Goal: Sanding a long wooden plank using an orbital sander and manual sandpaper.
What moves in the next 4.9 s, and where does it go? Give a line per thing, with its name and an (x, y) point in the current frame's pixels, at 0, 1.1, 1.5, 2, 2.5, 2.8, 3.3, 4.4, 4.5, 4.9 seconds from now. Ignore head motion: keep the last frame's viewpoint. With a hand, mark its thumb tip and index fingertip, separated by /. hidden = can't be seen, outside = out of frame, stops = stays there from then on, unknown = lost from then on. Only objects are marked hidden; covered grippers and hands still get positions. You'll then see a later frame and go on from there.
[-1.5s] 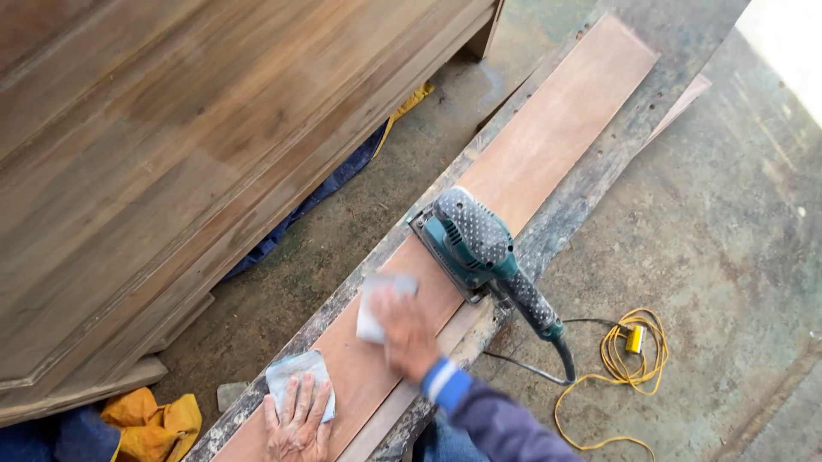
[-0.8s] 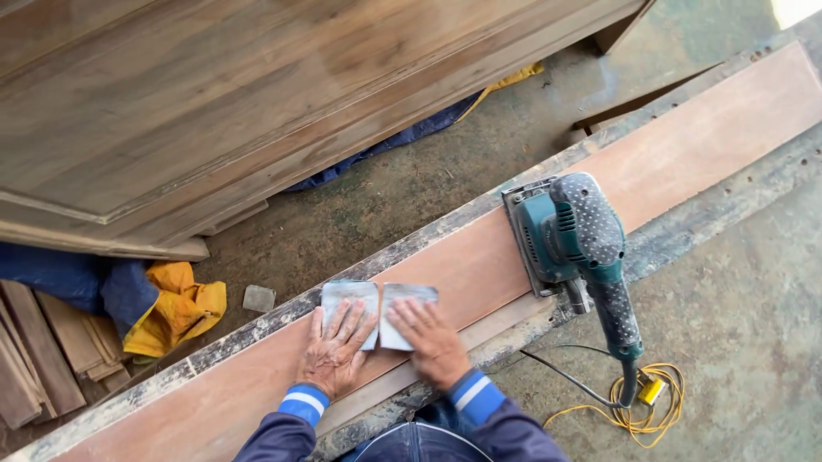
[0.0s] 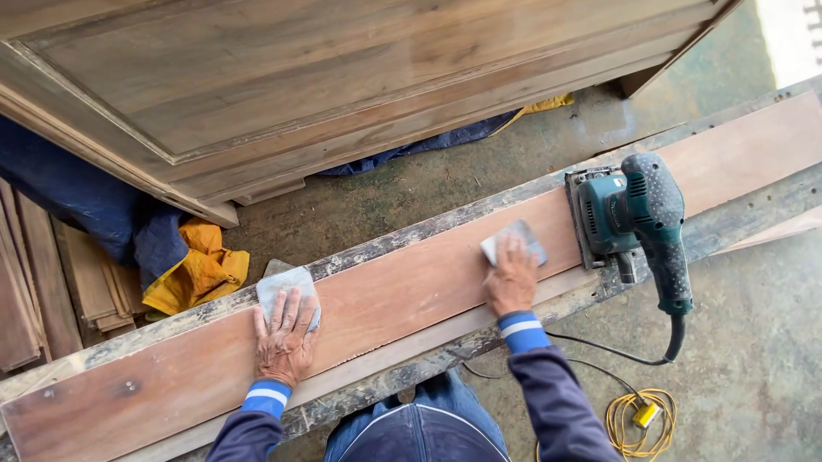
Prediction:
folded pale grey sandpaper: (288, 299) (289, 300) (291, 302) (290, 301) (295, 302) (295, 299) (294, 299) (466, 301) (424, 307) (120, 372)
folded grey sandpaper with dark edge: (512, 246) (386, 278) (426, 246) (526, 219) (521, 265) (433, 320) (421, 323) (548, 273) (550, 274) (310, 322)
left hand: (320, 329)/(316, 296) (318, 330)/(313, 295) (320, 332)/(314, 296) (320, 332)/(315, 298) (324, 331)/(317, 297) (325, 332)/(319, 297) (325, 329)/(319, 297) (463, 331)/(473, 304) (422, 335)/(434, 310) (178, 367)/(146, 349)
right hand: (492, 268)/(497, 238) (396, 305)/(380, 268) (426, 271)/(422, 234) (496, 241)/(501, 208) (505, 295)/(494, 265) (446, 344)/(423, 310) (435, 339)/(422, 304) (523, 285)/(537, 261) (522, 283)/(534, 259) (332, 348)/(299, 320)

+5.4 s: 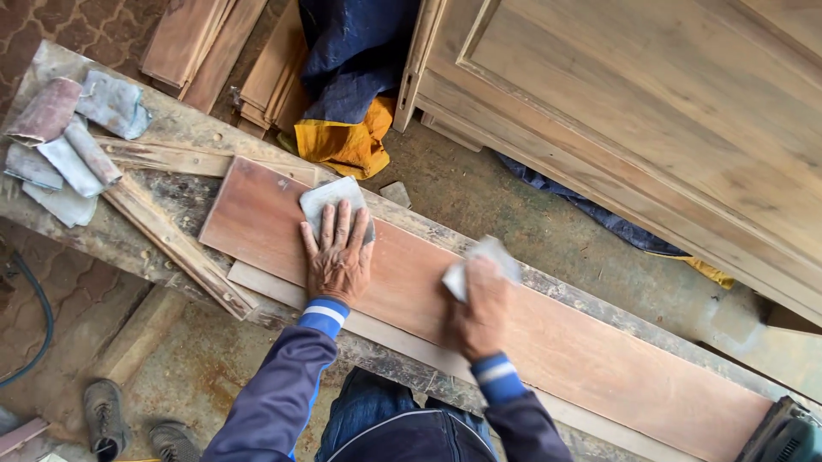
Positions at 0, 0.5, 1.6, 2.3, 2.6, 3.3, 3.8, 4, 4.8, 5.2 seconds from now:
folded pale grey sandpaper: (337, 212) (334, 206) (346, 211) (558, 308) (563, 314) (476, 265) stops
folded grey sandpaper with dark edge: (480, 268) (536, 287) (614, 370) (711, 393) (635, 391) (675, 421) (603, 377) (613, 387) (522, 345) (625, 385)
left hand: (371, 244)/(362, 209) (371, 241)/(362, 205) (381, 246)/(374, 211) (559, 348)/(580, 322) (559, 352)/(582, 326) (486, 300)/(499, 270) (493, 300)/(503, 269) stops
right hand: (463, 300)/(472, 263) (503, 307)/(520, 274) (590, 386)/(602, 356) (672, 393)/(694, 369) (631, 418)/(639, 381) (652, 446)/(652, 409) (592, 408)/(585, 372) (593, 412)/(594, 377) (522, 379)/(519, 339) (596, 405)/(611, 373)

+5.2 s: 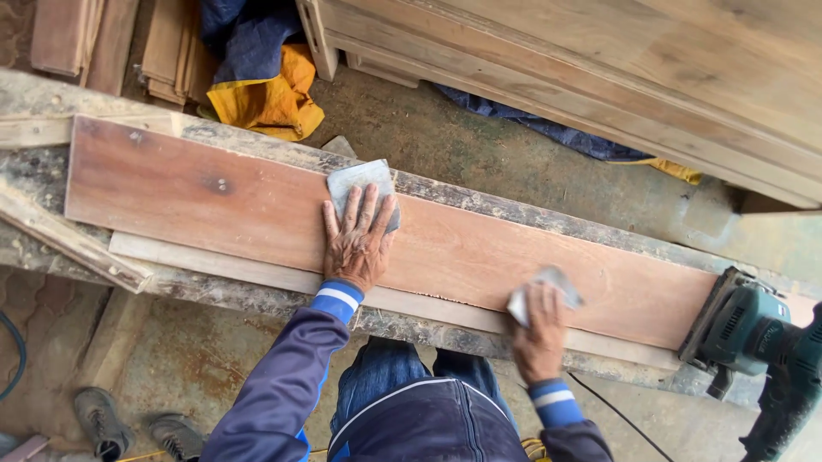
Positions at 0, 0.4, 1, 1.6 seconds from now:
folded pale grey sandpaper: (363, 196) (255, 172) stops
folded grey sandpaper with dark edge: (543, 295) (493, 296) (412, 273) (428, 281)
left hand: (391, 234)/(391, 195) (308, 213)/(304, 178) (290, 204)/(276, 166) (295, 204)/(281, 166)
right hand: (520, 323)/(526, 286) (482, 324)/(465, 288) (413, 302)/(384, 269) (424, 308)/(397, 275)

